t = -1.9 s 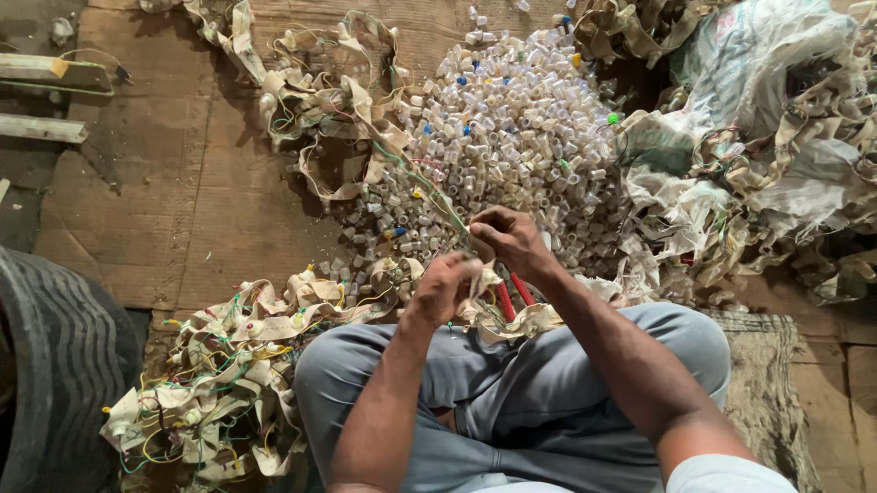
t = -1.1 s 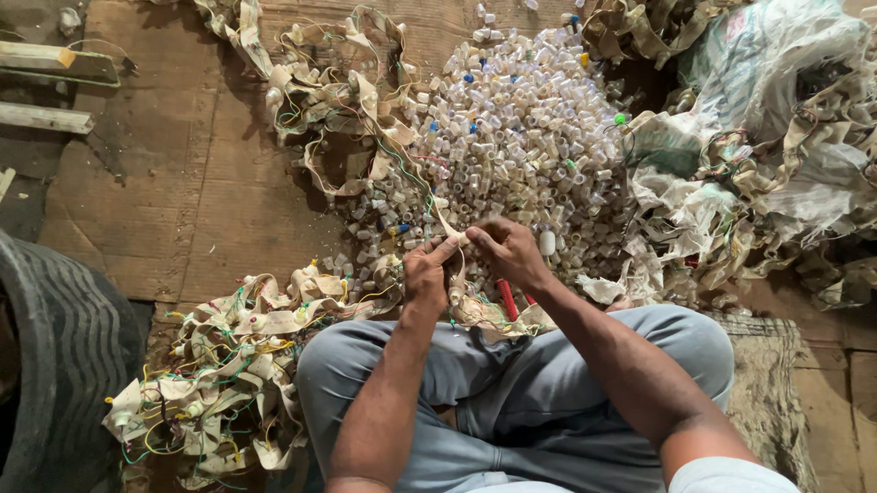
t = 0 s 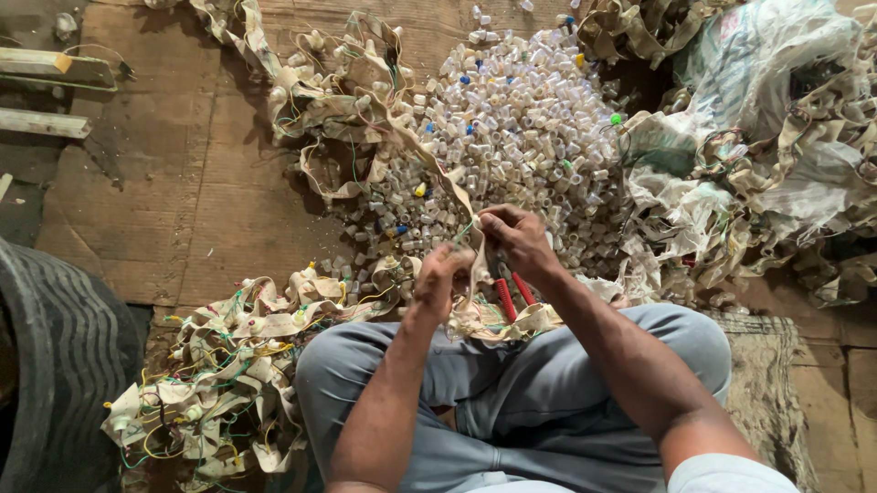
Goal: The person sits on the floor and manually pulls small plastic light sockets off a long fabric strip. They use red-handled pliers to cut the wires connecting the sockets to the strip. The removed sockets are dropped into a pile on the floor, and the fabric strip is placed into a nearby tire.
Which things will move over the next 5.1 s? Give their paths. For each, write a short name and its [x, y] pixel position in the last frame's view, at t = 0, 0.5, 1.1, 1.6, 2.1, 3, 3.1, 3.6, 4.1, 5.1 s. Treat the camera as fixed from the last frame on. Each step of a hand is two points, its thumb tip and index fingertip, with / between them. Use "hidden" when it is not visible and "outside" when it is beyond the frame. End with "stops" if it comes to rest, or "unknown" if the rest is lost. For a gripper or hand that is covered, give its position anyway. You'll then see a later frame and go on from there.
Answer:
long beige fabric strip with wires and sockets: [459, 203] [444, 215] [443, 212] [443, 216] [452, 226] [439, 223] [439, 223] [440, 224] [436, 219] [445, 160]
left hand: [467, 254]/[469, 252] [450, 240]/[441, 230] [452, 242]/[439, 231] [452, 241]/[450, 237] [480, 282]/[486, 282] [450, 234]/[460, 236] [446, 234]/[454, 235] [447, 234]/[456, 233] [444, 235]/[452, 237] [371, 227]/[380, 222]
right hand: [489, 220]/[481, 220] [469, 246]/[470, 240] [482, 236]/[473, 226] [474, 239]/[467, 233] [479, 217]/[469, 208] [466, 239]/[464, 238] [462, 244]/[461, 243] [470, 242]/[466, 243] [473, 241]/[468, 239] [514, 229]/[500, 221]

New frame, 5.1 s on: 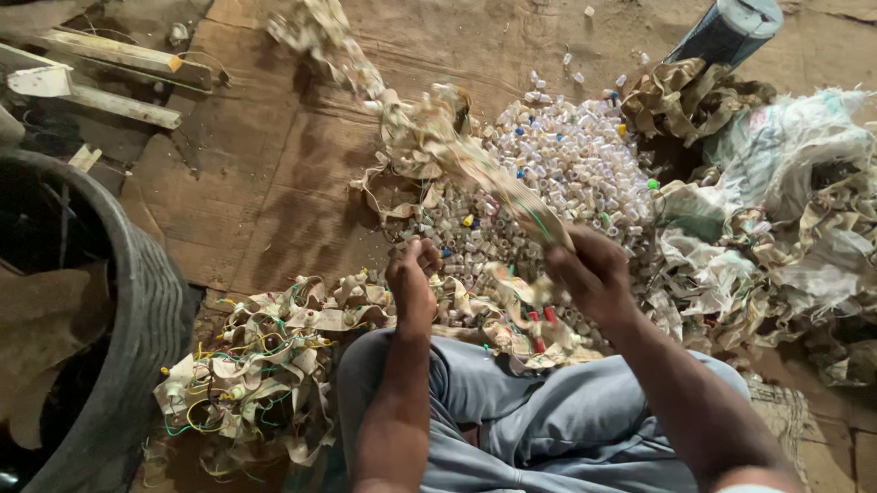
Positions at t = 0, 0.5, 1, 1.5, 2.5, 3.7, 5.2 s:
long beige fabric strip with wires and sockets: [500, 189] [470, 260] [488, 210] [519, 249] [493, 142] [473, 270] [602, 261]
left hand: [412, 243]/[420, 240] [442, 242]/[426, 238] [332, 218]/[338, 212] [299, 139]/[267, 105] outside [370, 172]/[353, 154] [527, 206]/[500, 217]
right hand: [555, 258]/[542, 250] [550, 326]/[539, 320] [757, 261]/[740, 253] [819, 292]/[796, 300] [810, 299]/[796, 306] [585, 277]/[580, 277] [862, 362]/[865, 367]

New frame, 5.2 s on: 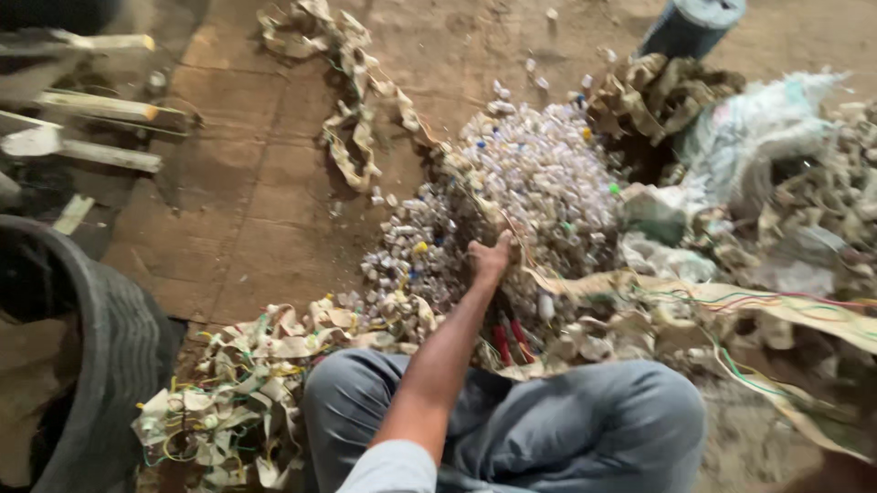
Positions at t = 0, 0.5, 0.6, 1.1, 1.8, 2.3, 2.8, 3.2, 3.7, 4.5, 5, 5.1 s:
long beige fabric strip with wires and sockets: [575, 285] [632, 236] [667, 198] [424, 260] [428, 280] [436, 275] [427, 264] [444, 272] [502, 238] [506, 268] [506, 250] [506, 246]
left hand: [507, 229]/[484, 241] [401, 99]/[413, 108] [334, 42]/[345, 50] [444, 307]/[459, 315] [441, 304]/[454, 306] [447, 300]/[457, 301] [435, 290]/[445, 300] [450, 290]/[460, 295] [393, 294]/[398, 270] [116, 477]/[89, 447] [275, 454]/[254, 430] [275, 460]/[254, 431]
right hand: [835, 394]/[838, 399] [816, 402]/[815, 399] [727, 367]/[725, 363] [454, 302]/[449, 306] [460, 310]/[462, 311] [461, 308]/[466, 309] [472, 298]/[464, 292] [453, 303]/[456, 289] [560, 254]/[551, 235] [553, 275]/[560, 247] [543, 269]/[551, 244] [541, 266]/[547, 242]

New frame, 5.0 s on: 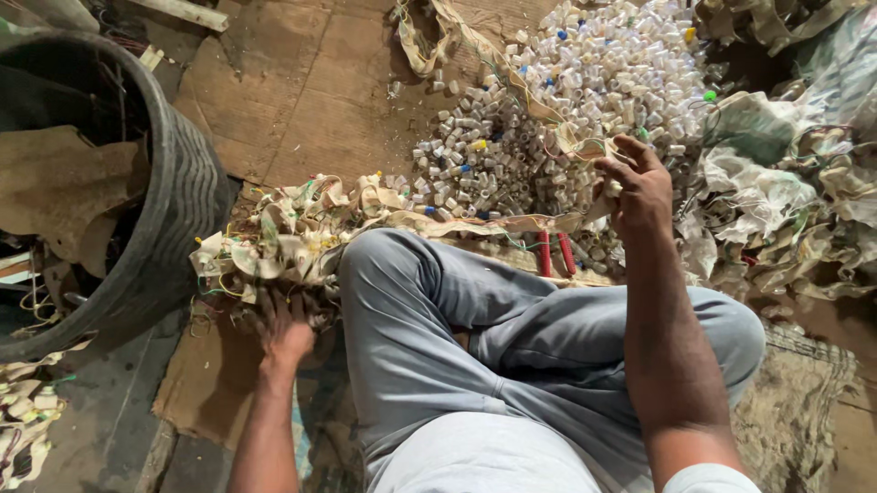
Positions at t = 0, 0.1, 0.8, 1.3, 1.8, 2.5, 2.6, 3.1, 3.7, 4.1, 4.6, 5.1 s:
long beige fabric strip with wires and sockets: [569, 140] [568, 136] [542, 118] [564, 105] [525, 164] [471, 167] [471, 163] [490, 163] [483, 166] [485, 172] [502, 172] [495, 172]
left hand: [314, 309]/[298, 285] [314, 315]/[298, 287] [496, 282]/[492, 264] [549, 237]/[550, 238] [513, 213]/[517, 207] [472, 164]/[481, 159] [473, 165]/[480, 160] [495, 182]/[492, 172] [483, 178]/[487, 175] [482, 182]/[489, 177] [500, 205]/[504, 200] [500, 189]/[499, 191]
right hand: [605, 161]/[617, 139] [602, 160]/[613, 138] [607, 184]/[588, 163] [626, 166]/[617, 142] [550, 227]/[545, 206] [476, 278]/[473, 254] [492, 248]/[499, 231] [506, 200]/[503, 210] [500, 204]/[500, 205] [530, 206]/[519, 195] [518, 185]/[516, 188] [516, 196]/[515, 202]

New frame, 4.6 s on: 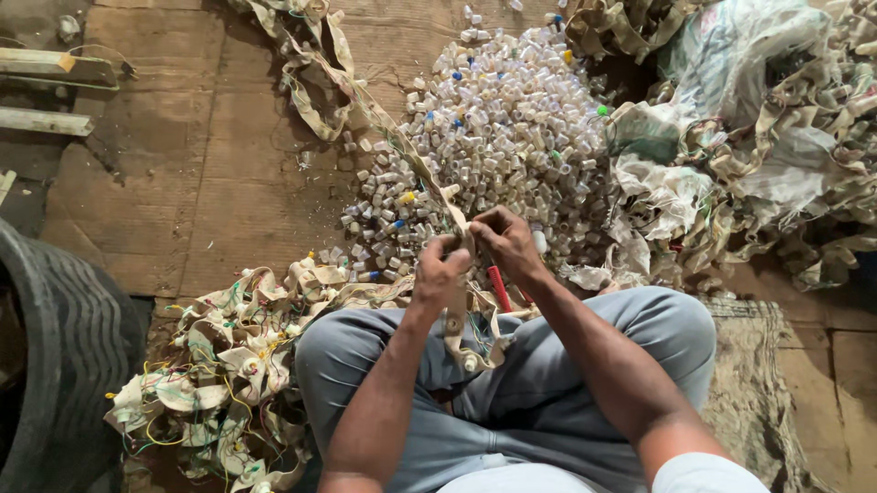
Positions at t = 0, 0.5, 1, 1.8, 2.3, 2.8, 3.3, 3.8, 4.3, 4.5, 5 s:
left hand: [461, 249]/[462, 241] [458, 234]/[457, 235] [455, 235]/[456, 234] [462, 237]/[465, 236] [459, 237]/[461, 238] [457, 236]/[460, 234] [463, 246]/[462, 253] [467, 233]/[464, 241] [463, 232]/[464, 239] [465, 230]/[465, 239] [469, 237]/[466, 245]
right hand: [475, 227]/[473, 229] [475, 237]/[475, 242] [502, 225]/[497, 214] [479, 247]/[471, 237] [477, 241]/[478, 242] [474, 238]/[476, 233] [504, 213]/[510, 193] [474, 228]/[470, 228] [482, 230]/[475, 220] [482, 230]/[477, 227] [485, 213]/[482, 209]

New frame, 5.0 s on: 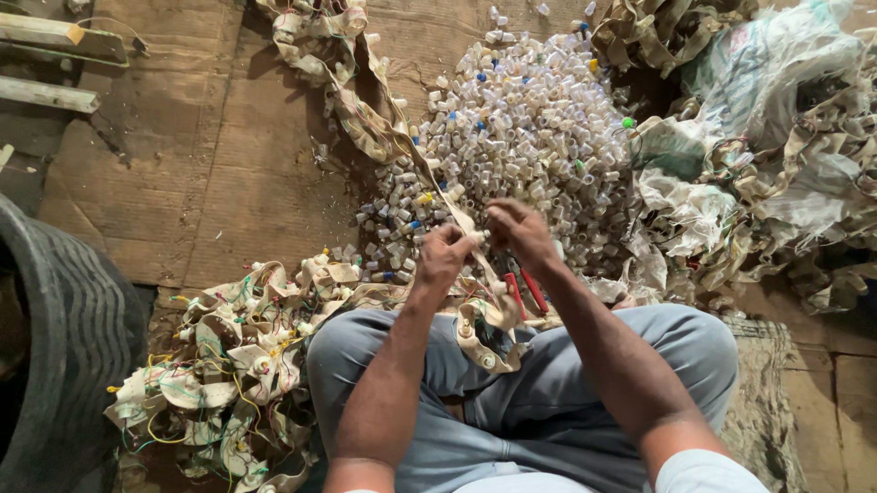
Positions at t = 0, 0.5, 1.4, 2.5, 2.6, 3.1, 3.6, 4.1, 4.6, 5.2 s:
long beige fabric strip with wires and sockets: [460, 219] [450, 218] [450, 211] [443, 206] [440, 209] [437, 211] [432, 214] [423, 209] [412, 205] [422, 200]
left hand: [477, 239]/[472, 246] [458, 233]/[456, 235] [452, 220]/[451, 226] [451, 228]/[452, 232] [449, 221]/[451, 222] [444, 221]/[444, 226] [436, 220]/[437, 222] [426, 223]/[428, 221] [426, 245]/[436, 226] [457, 235]/[460, 236]
right hand: [493, 214]/[489, 210] [471, 228]/[466, 229] [472, 230]/[470, 234] [465, 219]/[462, 219] [462, 225]/[459, 223] [461, 231]/[462, 228] [469, 226]/[462, 226] [422, 179]/[430, 197] [432, 142]/[435, 159] [452, 118]/[461, 97]

